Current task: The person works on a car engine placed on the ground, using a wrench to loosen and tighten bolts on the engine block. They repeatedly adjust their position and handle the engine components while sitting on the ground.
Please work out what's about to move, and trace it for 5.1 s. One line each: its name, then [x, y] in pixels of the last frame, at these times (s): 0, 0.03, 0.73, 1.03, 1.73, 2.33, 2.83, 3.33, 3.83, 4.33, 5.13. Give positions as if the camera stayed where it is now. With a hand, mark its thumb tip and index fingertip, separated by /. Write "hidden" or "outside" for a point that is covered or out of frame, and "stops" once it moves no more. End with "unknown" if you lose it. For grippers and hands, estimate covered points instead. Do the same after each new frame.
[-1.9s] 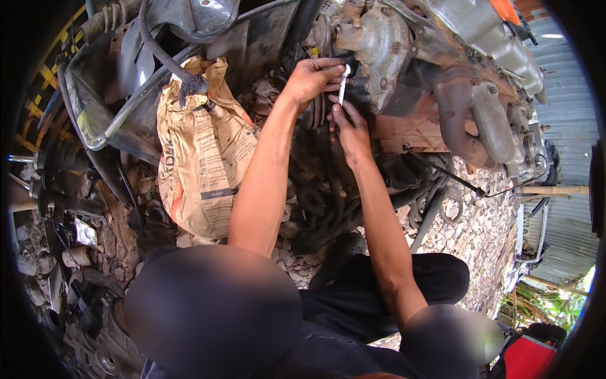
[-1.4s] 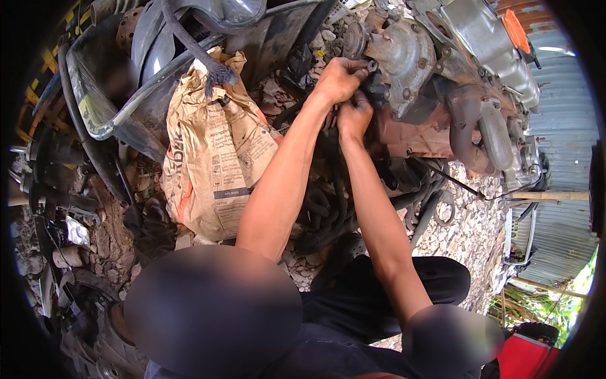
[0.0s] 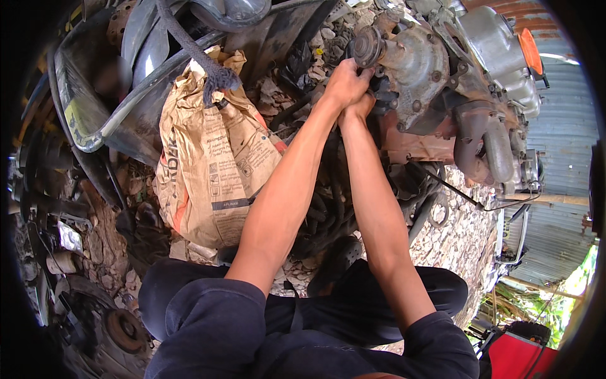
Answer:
silver open-end wrench: hidden hidden hidden [381, 92] [365, 142] [381, 168] [383, 172] [380, 177] stops
left hand: [371, 69]/[370, 68] [372, 69]/[371, 67] [376, 76]/[373, 78] [376, 78]/[378, 81] [384, 69]/[370, 74] [379, 69]/[372, 72] [380, 75]/[369, 64] [380, 69]/[370, 62] [377, 69]/[369, 68] [379, 72]/[370, 63] [381, 70]/[374, 67]
right hand: [352, 73]/[351, 71] [352, 73]/[352, 71] [354, 86]/[349, 85] [380, 104]/[366, 106] [369, 149]/[367, 160] [392, 184]/[393, 194] [395, 187]/[399, 193] [393, 192]/[397, 198] stops

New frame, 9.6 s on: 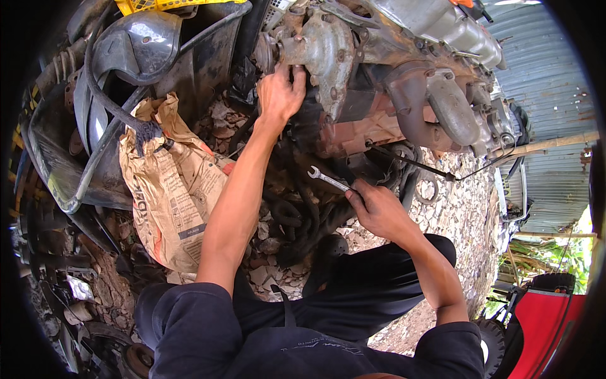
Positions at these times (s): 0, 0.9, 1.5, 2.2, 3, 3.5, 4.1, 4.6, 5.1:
silver open-end wrench: [331, 181] [333, 183] [335, 186] [336, 185] [367, 166] [426, 143] [433, 152] [439, 155] [440, 159]
small rusty bolt: hidden hidden hidden hidden [288, 97] [364, 131] [404, 176] [413, 178] [399, 163]
left hand: [298, 65]/[291, 71] [300, 64]/[291, 74] [295, 63]/[291, 71] [283, 54]/[290, 73] [278, 90]/[279, 113] [357, 112]/[357, 139] [395, 168]/[391, 169] [401, 175]/[400, 170] [394, 160]/[398, 156]
right hand: [350, 194]/[358, 193] [351, 196]/[358, 195] [351, 198]/[360, 197] [354, 198]/[363, 198] [393, 188]/[397, 190] [445, 175]/[426, 158] [410, 194]/[422, 177] [417, 194]/[435, 185] [428, 190]/[435, 179]

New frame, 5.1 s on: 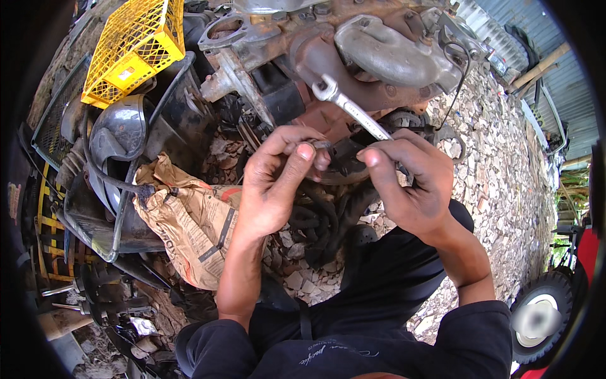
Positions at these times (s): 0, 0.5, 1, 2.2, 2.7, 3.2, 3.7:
silver open-end wrench: [365, 120] [358, 139] [355, 149] [258, 77] [241, 69] [228, 54] [249, 101]
small rusty bolt: [321, 145] [294, 11] hidden hidden hidden hidden hidden
left hand: [308, 146]/[320, 138] [292, 19]/[284, 8] [292, 18]/[296, 4] [218, 68]/[233, 57] [217, 66]/[221, 53] [228, 57]/[230, 43] [241, 96]/[249, 86]
right hand: [365, 161]/[367, 146] [364, 172]/[364, 163] [364, 181]/[365, 174] [267, 95]/[269, 74] [250, 90]/[251, 67] [240, 58]/[247, 50] [247, 67]/[256, 83]

